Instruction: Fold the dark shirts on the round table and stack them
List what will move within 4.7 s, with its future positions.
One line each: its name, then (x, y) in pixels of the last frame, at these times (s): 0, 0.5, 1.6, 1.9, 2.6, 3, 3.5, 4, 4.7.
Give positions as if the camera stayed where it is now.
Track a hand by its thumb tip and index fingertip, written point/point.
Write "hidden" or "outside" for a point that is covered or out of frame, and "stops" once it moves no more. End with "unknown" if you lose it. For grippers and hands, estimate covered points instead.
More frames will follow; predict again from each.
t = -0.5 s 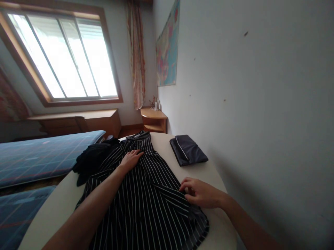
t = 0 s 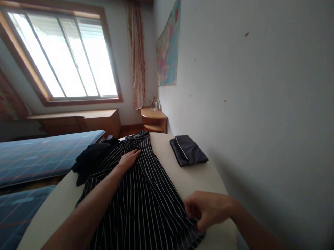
black shirt with white pinstripes: (140, 189) (139, 186) (137, 191) (138, 191) (136, 195) (136, 194) (134, 193) (136, 194) (138, 189)
left hand: (134, 156)/(142, 151) (140, 164)/(151, 158) (143, 229)/(148, 229) (145, 239)/(161, 217) (153, 223)/(169, 220) (154, 224)/(159, 227) (151, 230)/(160, 221) outside/(176, 222) (163, 241)/(176, 214)
right hand: (202, 231)/(193, 222) (178, 233)/(174, 219) (160, 177)/(157, 169) (161, 175)/(158, 170) (152, 170)/(149, 166) (149, 164)/(148, 164) (141, 162)/(141, 159) (156, 155)/(156, 153) (160, 147)/(162, 144)

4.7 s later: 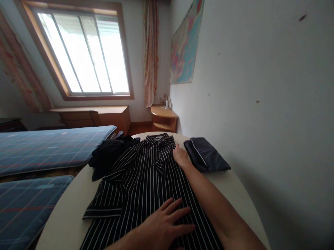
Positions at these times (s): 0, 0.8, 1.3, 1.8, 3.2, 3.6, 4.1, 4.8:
black shirt with white pinstripes: (152, 192) (155, 196) (156, 190) (156, 198) (157, 206) (157, 203) stops
left hand: outside/(198, 229) outside/(203, 233) (178, 222)/(186, 209) (118, 172)/(112, 171) (129, 172)/(132, 162) (130, 177)/(132, 169) (132, 177)/(137, 174) (126, 173)/(130, 171)
right hand: (174, 149)/(176, 146) (170, 157)/(171, 153) (172, 158)/(174, 153) (173, 157)/(173, 153) (142, 200)/(136, 197) (165, 167)/(164, 168) (156, 176)/(154, 159) (152, 180)/(153, 170)

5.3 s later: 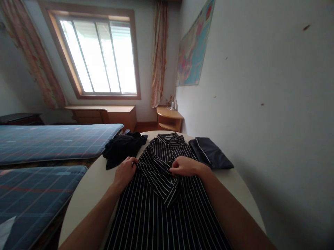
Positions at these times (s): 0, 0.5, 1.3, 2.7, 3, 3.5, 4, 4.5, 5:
black shirt with white pinstripes: (164, 192) (163, 190) (160, 183) (165, 188) (164, 187) (164, 185) (165, 184) (176, 185) (176, 185)
left hand: (134, 164)/(138, 163) (134, 164)/(138, 163) (129, 163)/(134, 162) (134, 163)/(134, 158) (135, 161)/(134, 157) (142, 167)/(146, 163) (145, 166)/(148, 162) (163, 175)/(167, 169) (170, 191)/(172, 176)
right hand: (171, 171)/(174, 176) (154, 151)/(161, 154) (149, 137)/(147, 132) (163, 163)/(161, 157) (159, 160)/(159, 154) (142, 146)/(149, 139) (145, 148)/(143, 141) (166, 146)/(164, 137) (166, 148)/(164, 143)

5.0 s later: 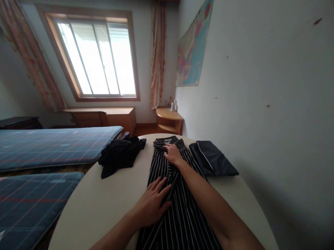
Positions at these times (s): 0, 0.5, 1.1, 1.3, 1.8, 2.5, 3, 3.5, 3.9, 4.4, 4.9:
black shirt with white pinstripes: (176, 194) (175, 187) (174, 182) (174, 182) (176, 187) (172, 185) (173, 184) (174, 185) (174, 182) (174, 181) (175, 186)
left hand: (169, 203)/(172, 185) (164, 193)/(171, 181) (165, 200)/(172, 182) (167, 203)/(171, 181) (163, 195)/(164, 179) (156, 185)/(157, 188) (161, 183)/(164, 180) (169, 202)/(169, 180) (164, 191)/(166, 179) (158, 202)/(158, 188) (161, 245)/(175, 206)
right hand: (165, 152)/(163, 147) (153, 144)/(155, 141) (158, 136)/(156, 136) (158, 138)/(156, 137) (167, 148)/(168, 147) (161, 149)/(165, 151) (165, 144)/(165, 143) (163, 156)/(164, 153) (164, 160)/(164, 155) (167, 156)/(168, 150) (178, 185)/(177, 173)

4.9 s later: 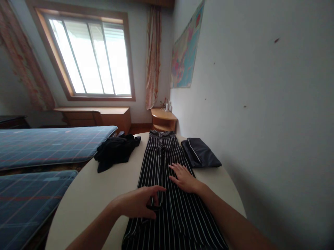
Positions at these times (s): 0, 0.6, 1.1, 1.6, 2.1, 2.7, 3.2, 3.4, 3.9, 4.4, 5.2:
left hand: (153, 220)/(166, 190) (149, 190)/(153, 188) (146, 184)/(151, 175) (159, 206)/(169, 202) (166, 201)/(169, 204) (165, 215)/(172, 195) (160, 213)/(163, 184) (159, 213)/(163, 186) (159, 214)/(165, 189) (159, 216)/(165, 191) (129, 236)/(148, 224)
right hand: (169, 175)/(169, 166) (166, 203)/(159, 190) (158, 230)/(155, 229) (174, 205)/(168, 206) (173, 201)/(167, 196) (169, 190)/(166, 190) (165, 199)/(163, 180) (165, 198)/(163, 180) (171, 238)/(166, 197) (173, 227)/(170, 225) (201, 234)/(177, 210)

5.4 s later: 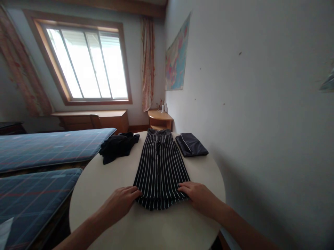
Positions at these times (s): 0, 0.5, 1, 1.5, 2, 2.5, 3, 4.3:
black shirt with white pinstripes: (161, 164) (161, 164) (161, 164) (159, 183) (158, 169) (159, 179) (160, 187) (161, 192)
left hand: (130, 200)/(142, 198) (132, 174)/(144, 168) (141, 173)/(147, 167) (132, 190)/(141, 188) (136, 160)/(139, 159) (137, 173)/(142, 168) (135, 170)/(142, 168) (137, 173)/(142, 169)
right hand: (192, 195)/(177, 191) (185, 173)/(177, 170) (175, 168)/(170, 163) (180, 184)/(176, 183) (173, 155)/(171, 154) (173, 169)/(170, 166) (176, 168)/(174, 166) (173, 170)/(170, 168)

